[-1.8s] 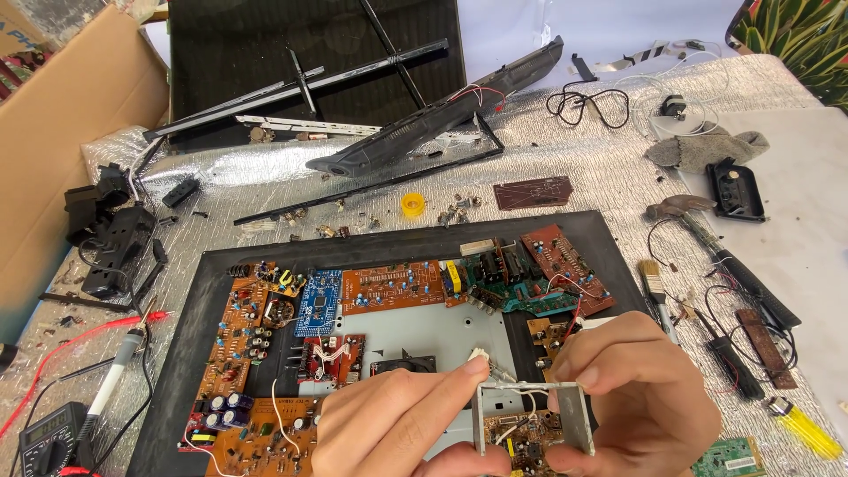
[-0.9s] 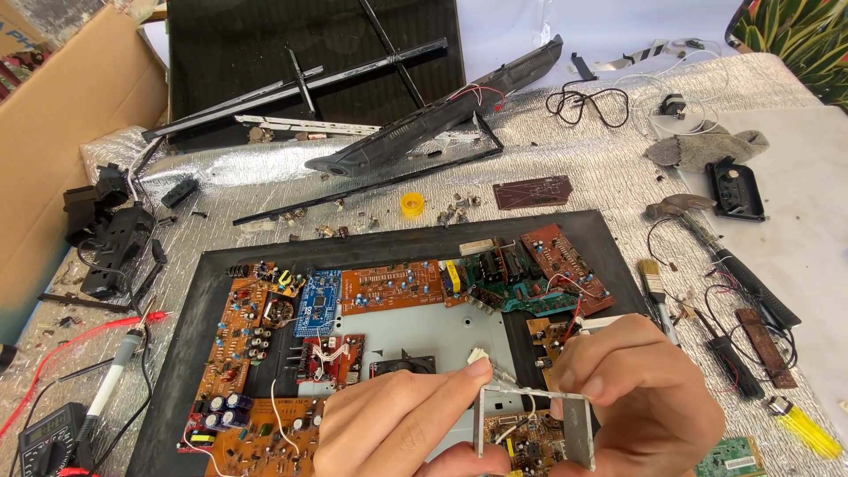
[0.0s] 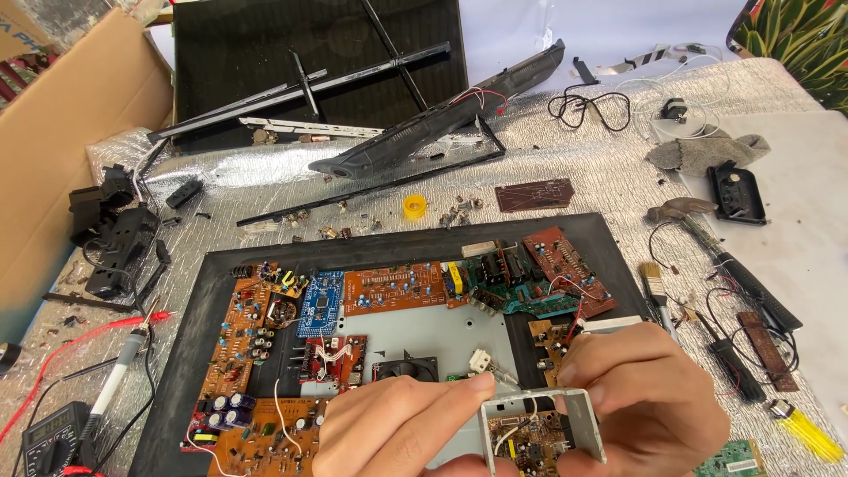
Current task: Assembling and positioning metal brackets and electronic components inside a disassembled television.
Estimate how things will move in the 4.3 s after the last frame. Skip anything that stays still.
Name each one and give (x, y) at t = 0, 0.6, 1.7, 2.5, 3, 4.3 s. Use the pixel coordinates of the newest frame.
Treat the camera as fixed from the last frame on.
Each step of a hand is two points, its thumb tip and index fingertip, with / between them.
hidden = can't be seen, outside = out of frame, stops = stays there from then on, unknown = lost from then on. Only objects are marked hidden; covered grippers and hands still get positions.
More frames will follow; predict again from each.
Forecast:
U-shaped aluminum bracket: (538, 401) (537, 401) (537, 398) (529, 385) (528, 382) (523, 368)
left hand: (517, 445)/(492, 372) (511, 447)/(490, 377) (521, 433)/(492, 371) (518, 439)/(485, 363) (520, 445)/(483, 356) (524, 428)/(489, 353)
right hand: (579, 463)/(593, 395) (572, 457)/(592, 380) (577, 455)/(589, 376) (569, 440)/(580, 356) (569, 435)/(581, 371) (570, 410)/(570, 332)

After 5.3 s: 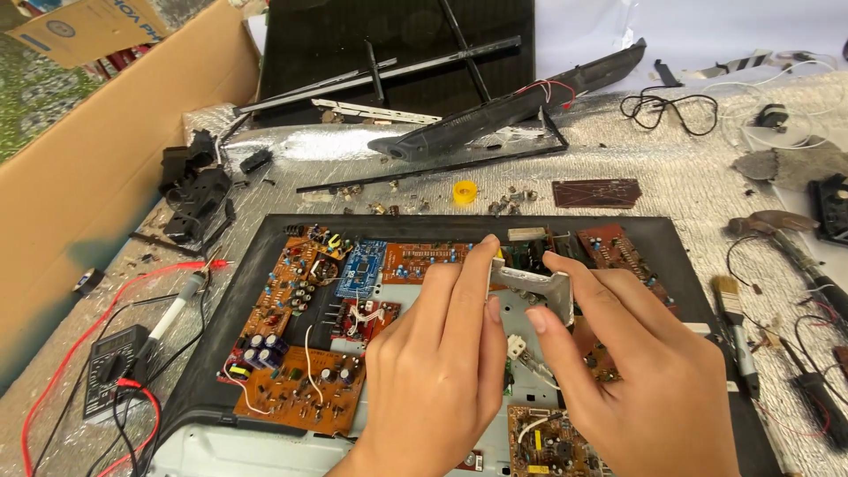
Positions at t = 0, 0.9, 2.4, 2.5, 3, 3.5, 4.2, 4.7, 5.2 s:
U-shaped aluminum bracket: (533, 282) (532, 305) (515, 306) (513, 308) (512, 303) (509, 314) (507, 335) (520, 311) (518, 311)
left hand: (489, 304)/(493, 244) (496, 326)/(487, 318) (482, 305)/(456, 329) (485, 307)/(458, 328) (487, 309)/(460, 317) (481, 316)/(455, 322) (498, 357)/(453, 357) (494, 315)/(471, 332) (496, 313)/(474, 328)
right hand: (543, 306)/(548, 265) (548, 310)/(564, 332) (536, 333)/(564, 326) (535, 331)/(561, 336) (531, 323)/(557, 339) (525, 333)/(559, 347) (521, 349)/(572, 369) (536, 318)/(570, 351) (536, 312)/(576, 355)

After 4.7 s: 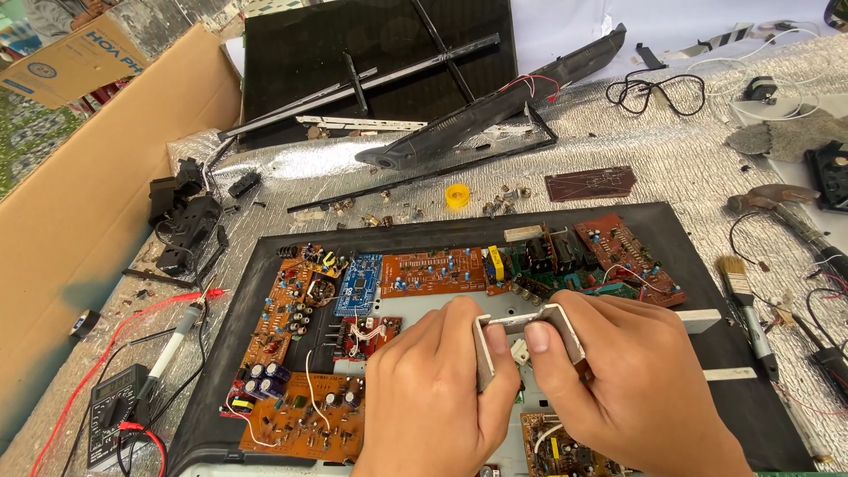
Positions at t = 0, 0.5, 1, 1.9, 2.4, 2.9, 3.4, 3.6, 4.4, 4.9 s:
left hand: (495, 329)/(474, 350) (497, 328)/(476, 345) (502, 326)/(480, 346) (507, 331)/(481, 355) (509, 331)/(481, 359) (506, 328)/(486, 353) (514, 320)/(499, 352) stops
right hand: (539, 328)/(579, 359) (539, 322)/(585, 364) (543, 320)/(593, 363) (545, 325)/(593, 366) (545, 325)/(598, 371) (545, 324)/(601, 372) (551, 314)/(609, 367) (551, 315)/(613, 365) (552, 320)/(603, 362) (551, 323)/(602, 361)

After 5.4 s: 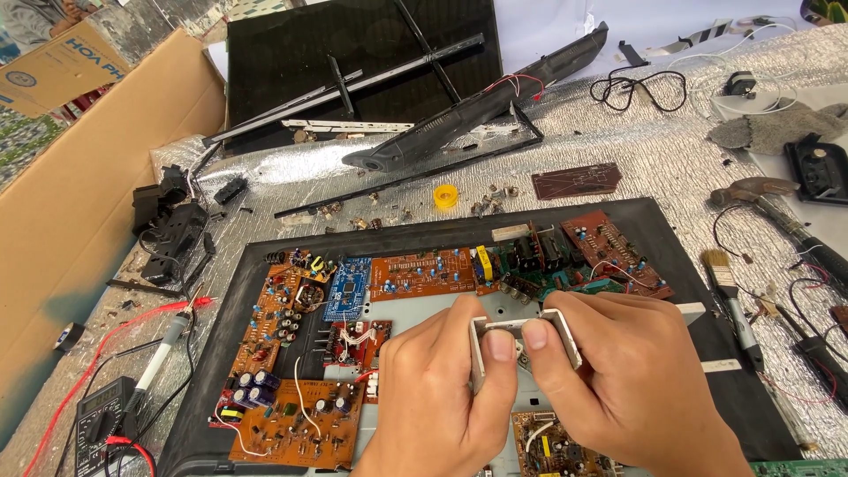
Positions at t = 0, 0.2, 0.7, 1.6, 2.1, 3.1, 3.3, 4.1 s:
U-shaped aluminum bracket: (517, 326) (517, 326) (515, 316) (517, 320) (519, 320) (521, 316) (532, 312) (485, 292)
left hand: (502, 335)/(476, 361) (498, 330)/(475, 359) (494, 317)/(478, 350) (495, 318)/(478, 357) (495, 318)/(477, 360) (548, 400)/(499, 305) (553, 455)/(501, 254) (440, 350)/(504, 265)
right hand: (534, 325)/(582, 365) (536, 327)/(582, 364) (534, 312)/(592, 357) (533, 320)/(591, 362) (534, 317)/(596, 362) (544, 369)/(564, 348) (496, 397)/(563, 345) (485, 373)/(526, 326)

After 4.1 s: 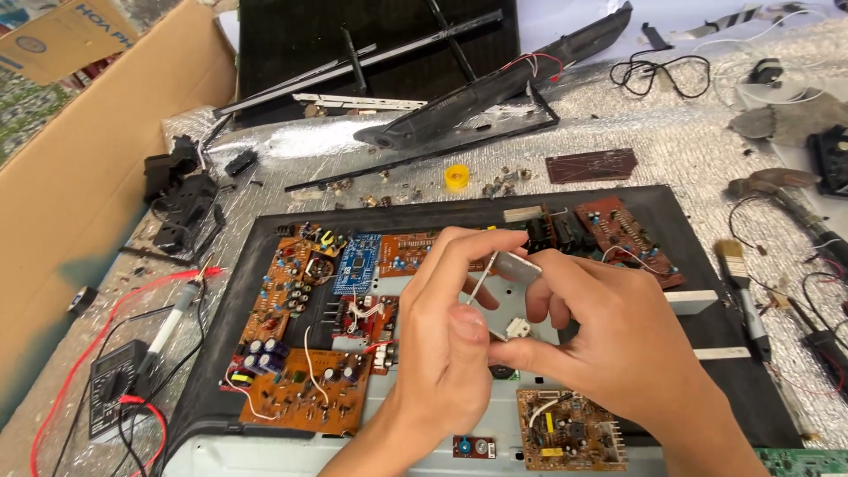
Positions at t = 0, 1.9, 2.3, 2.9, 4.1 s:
U-shaped aluminum bracket: (501, 268) (535, 391) (606, 334) (719, 331) hidden
right hand: (494, 350)/(538, 306) (620, 381)/(507, 301) (677, 314)/(566, 295) outside/(691, 303) (422, 436)/(480, 425)

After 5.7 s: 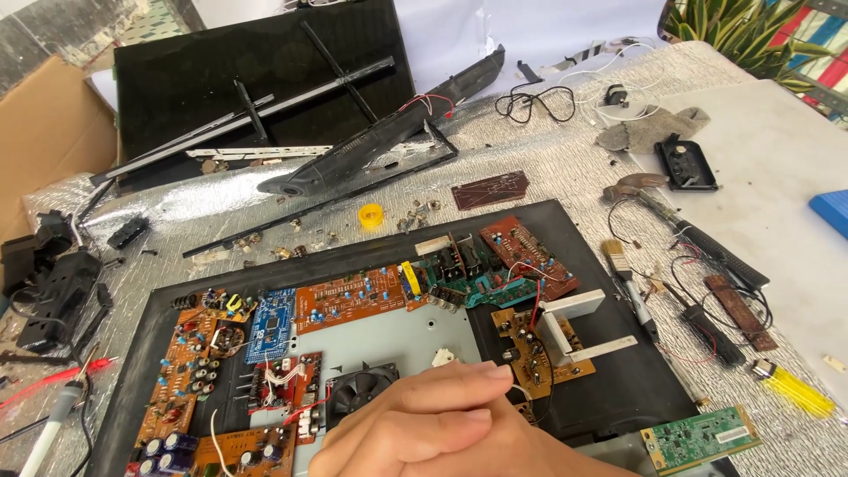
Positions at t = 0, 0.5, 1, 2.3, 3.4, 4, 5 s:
U-shaped aluminum bracket: hidden hidden hidden (495, 420) (573, 392) (566, 374) (571, 370)
left hand: (384, 371)/(472, 435) (365, 377)/(463, 443) (291, 462)/(369, 396) (285, 343)/(303, 348) outside/(515, 347) outside/(511, 330) outside/(486, 325)

